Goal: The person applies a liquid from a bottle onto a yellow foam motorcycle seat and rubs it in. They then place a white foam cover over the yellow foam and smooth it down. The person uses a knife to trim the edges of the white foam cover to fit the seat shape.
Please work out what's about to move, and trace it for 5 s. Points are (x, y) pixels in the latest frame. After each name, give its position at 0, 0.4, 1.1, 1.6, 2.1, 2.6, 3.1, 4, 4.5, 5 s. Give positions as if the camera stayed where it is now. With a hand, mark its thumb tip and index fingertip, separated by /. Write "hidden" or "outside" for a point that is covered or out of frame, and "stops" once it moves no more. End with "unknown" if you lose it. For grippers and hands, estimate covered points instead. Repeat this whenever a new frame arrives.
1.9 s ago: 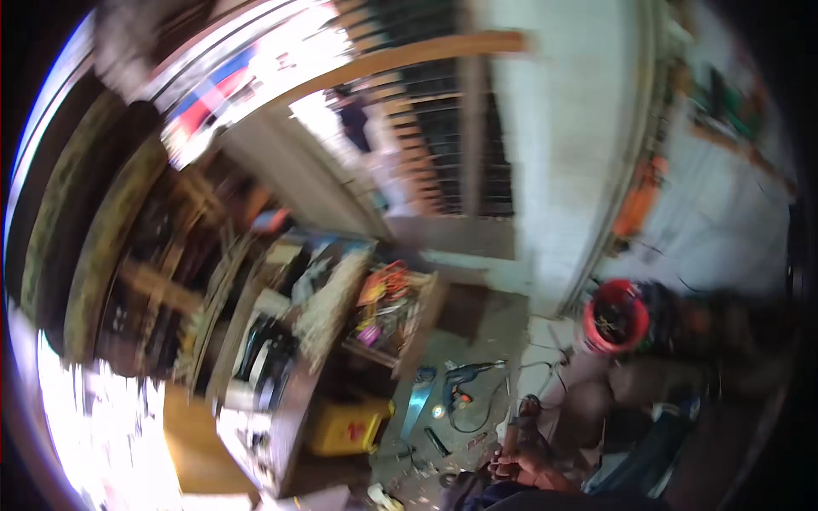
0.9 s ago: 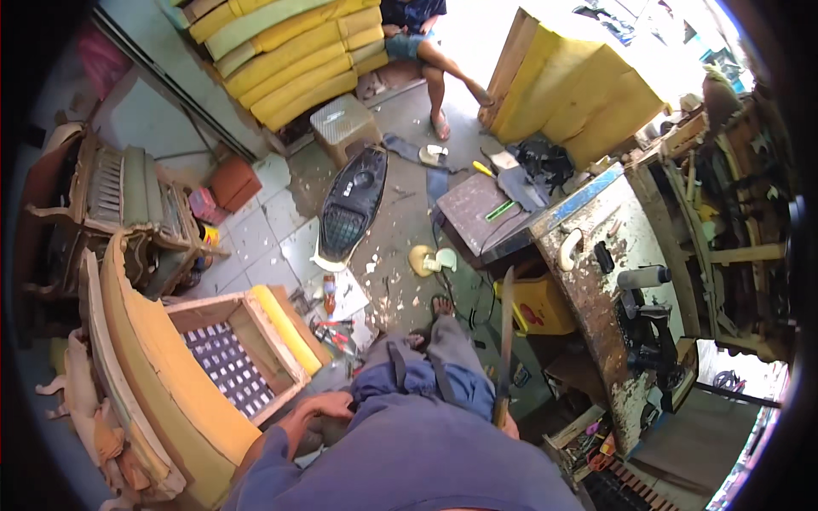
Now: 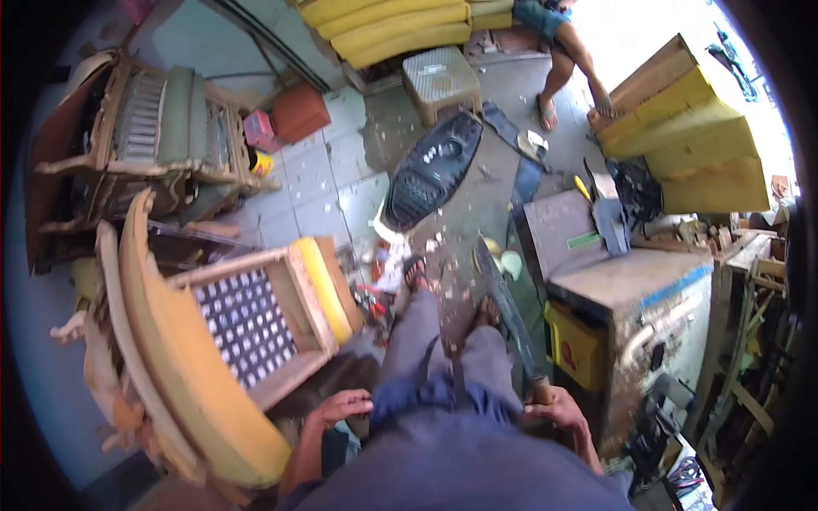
long knife with wooden handle: (514, 322) (498, 226) (465, 223) (465, 223) (465, 223) (472, 223) (482, 180) (481, 199) (419, 198) (405, 205)
foam motorcycle seat with black plastic base: (431, 172) (431, 172) (431, 172) (431, 172) (431, 172) (431, 172) (431, 172) (446, 194) (446, 198) (440, 197)
plastic bottle of amber liquid with blue cap: (378, 262) (378, 262) (411, 261) (526, 286) (519, 282) stops
left hand: (367, 396)/(372, 399) (389, 276)/(374, 264) (420, 260)/(421, 257) (440, 254)/(442, 247) (414, 240)/(413, 231) (377, 214)/(364, 208) (385, 226)/(379, 220) (393, 194)/(391, 185) (388, 194)/(387, 190) (385, 195)/(384, 192)
right hand: (532, 399)/(527, 388) (499, 260)/(509, 252) (433, 260)/(430, 246) (523, 281)/(533, 287) (507, 288)/(514, 290) (471, 253)/(478, 247) (465, 207)/(473, 204) (473, 236)/(480, 237) (418, 227)/(423, 227) (401, 231)/(406, 230)

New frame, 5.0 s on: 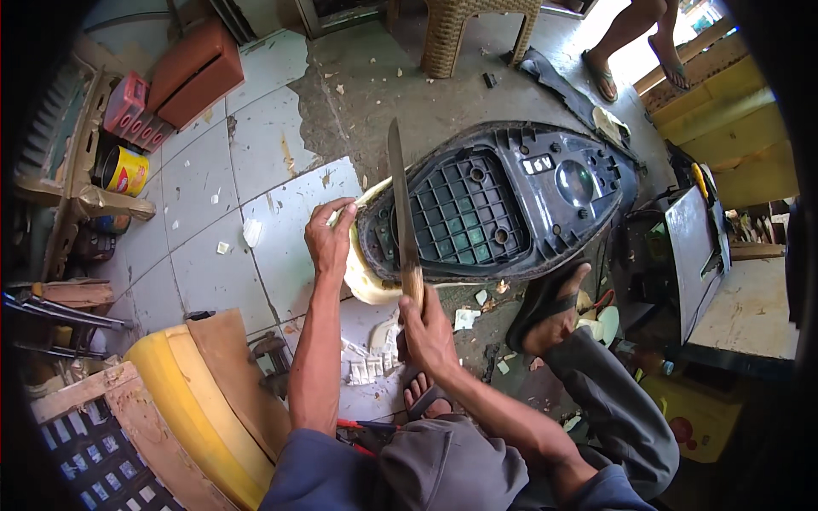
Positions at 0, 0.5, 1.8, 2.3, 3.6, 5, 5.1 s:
long knife with wooden handle: (405, 230) (387, 258) (390, 271) (387, 273) (423, 273) (470, 213) (422, 153)
long pale foam strip: hidden hidden (348, 263) (346, 257) (311, 300) (498, 324) (498, 324)
left hand: (351, 208)/(348, 202) (349, 208)/(346, 202) (322, 204)/(321, 201) (335, 238)/(327, 251) (283, 293)/(284, 310) (360, 341)/(352, 340) (365, 336)/(355, 331)
right hand: (406, 299)/(413, 291) (386, 318)/(398, 313) (440, 322)/(453, 314) (442, 314)/(455, 307) (478, 252)/(477, 251) (539, 184)/(520, 180) (531, 157)/(515, 149)

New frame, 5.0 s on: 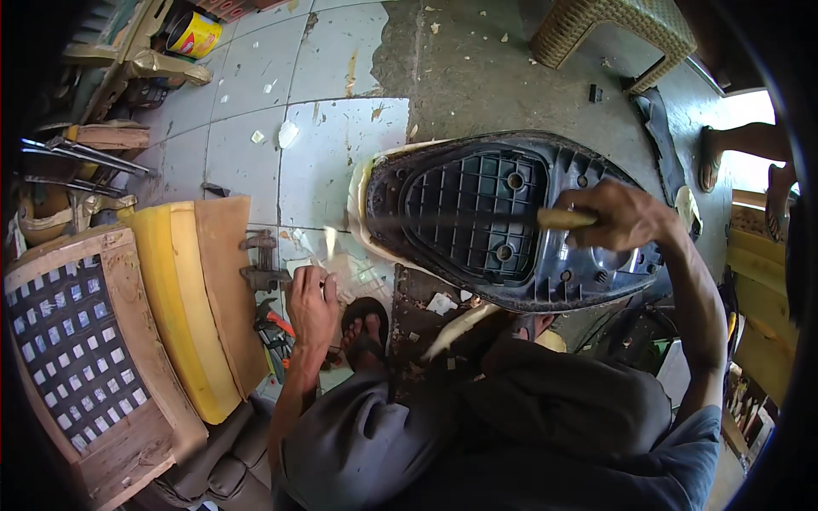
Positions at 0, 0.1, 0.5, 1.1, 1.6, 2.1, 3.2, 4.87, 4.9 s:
long knife with wooden handle: (492, 220) (476, 137) (634, 196) (604, 423) hidden hidden hidden hidden hidden
foam motorcycle seat with black plastic base: (524, 222) (524, 222) (517, 220) (521, 224) (544, 235) (538, 270) (470, 236) (526, 211) (534, 209)
long pale foam strip: (456, 331) (456, 331) (456, 331) (456, 331) (456, 331) (544, 365) (560, 372) (552, 379) (552, 379)
left hand: (336, 277)/(330, 273) (344, 274)/(337, 265) (393, 265)/(393, 256) (480, 316)/(490, 305) (433, 265)/(434, 251) (459, 244)/(449, 251) (431, 309)/(429, 303) (551, 282)/(566, 259) (551, 282)/(566, 260)
right hand: (571, 240)/(558, 221) (577, 210)/(571, 189) (609, 269)/(614, 252) (532, 448)/(544, 444) (484, 384)/(509, 376) (530, 357)/(562, 356) (546, 356)/(563, 353) (571, 289)/(570, 272) (571, 289)/(571, 271)

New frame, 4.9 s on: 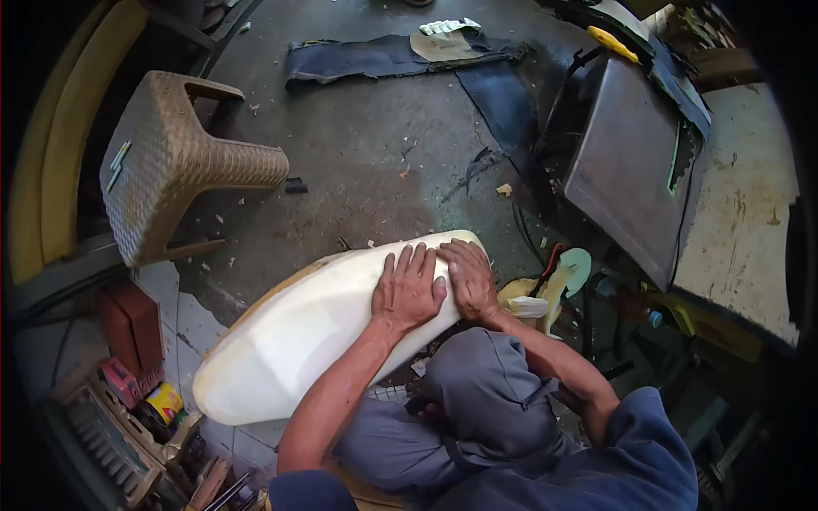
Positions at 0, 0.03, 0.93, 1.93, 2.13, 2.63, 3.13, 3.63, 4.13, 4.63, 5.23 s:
long knife with wooden handle: hidden hidden hidden hidden hidden hidden hidden hidden hidden (583, 327) (504, 265)
foam motorcycle seat with black plastic base: (339, 326) (338, 322) (344, 312) (331, 322) (331, 320) (365, 291) (375, 277) (367, 299) (352, 304) (333, 317) (319, 310)
left hand: (439, 281)/(429, 249) (440, 281)/(430, 249) (448, 285)/(433, 251) (444, 272)/(435, 243) (436, 261)/(430, 238) (428, 189)/(425, 159) (421, 184)/(424, 158) (403, 182)/(391, 159) (435, 281)/(405, 248) (392, 286)/(368, 254) (433, 238)/(412, 205)
right hand: (455, 265)/(443, 250) (455, 264)/(443, 249) (452, 263)/(438, 243) (469, 254)/(467, 231) (462, 245)/(461, 225) (444, 164)/(430, 152) (459, 168)/(437, 158) (449, 403)/(438, 396) (575, 351)/(592, 334) (578, 362)/(588, 344) (511, 356)/(529, 311)

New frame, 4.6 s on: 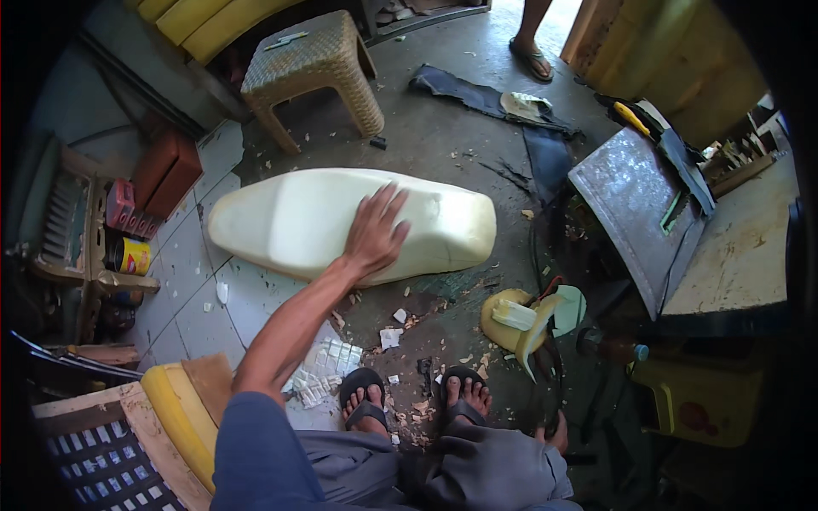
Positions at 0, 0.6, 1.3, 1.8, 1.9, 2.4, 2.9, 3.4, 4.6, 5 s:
long knife with wooden handle: (559, 390) (508, 254) (474, 244) (466, 238) (466, 236) (470, 232) (465, 233) (444, 220) (415, 225) (409, 232)
left hand: (412, 226)/(409, 190) (460, 213)/(456, 183) (436, 205)/(428, 176) (435, 207)/(427, 176) (435, 208)/(428, 177) (434, 208)/(433, 177) (434, 207)/(435, 175) (424, 203)/(422, 169) (380, 186)/(367, 158) (362, 187)/(351, 158)
right hand: (542, 425)/(558, 410) (485, 348)/(516, 315) (479, 278)/(457, 287) (470, 270)/(448, 279) (470, 270)/(448, 279) (473, 270)/(453, 282) (466, 289)/(452, 299) (446, 264)/(433, 277) (420, 258)/(410, 270) (425, 264)/(416, 269)

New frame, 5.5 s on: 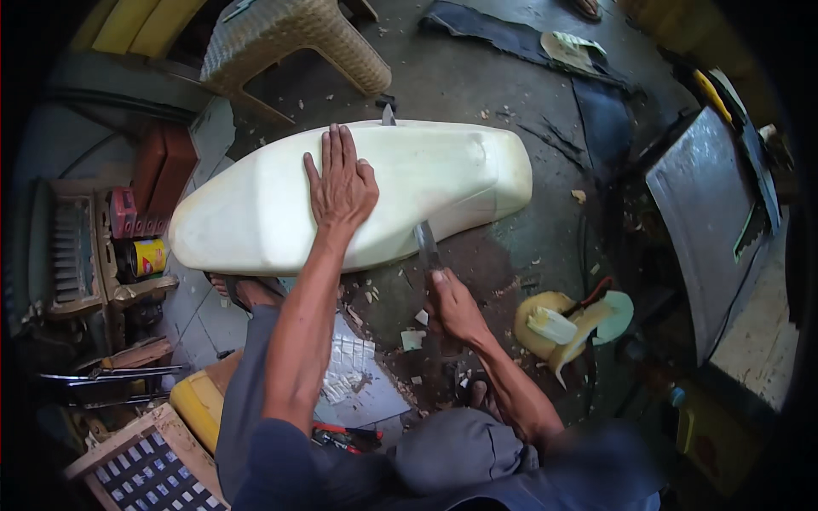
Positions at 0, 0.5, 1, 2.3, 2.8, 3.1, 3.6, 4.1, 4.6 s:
long knife with wooden handle: (421, 224) (397, 188) (405, 214) (376, 205) (366, 201) (376, 201) stops
foam motorcycle seat with black plastic base: (351, 195) (345, 191) (348, 182) (341, 180) (337, 177) (344, 177) (347, 167) stops
left hand: (360, 159)/(341, 125) (340, 161)/(324, 127) (336, 159)/(318, 128) (319, 152)/(300, 125) (282, 157)/(265, 135) (287, 155)/(271, 131) (288, 145)/(273, 122) stops
right hand: (431, 256)/(421, 272) (410, 230)/(399, 242) (416, 240)/(410, 260) (393, 235)/(392, 255) (386, 232)/(382, 249) (386, 232)/(384, 253) (387, 229)/(384, 253) (386, 218)/(383, 243) (390, 229)/(386, 251)

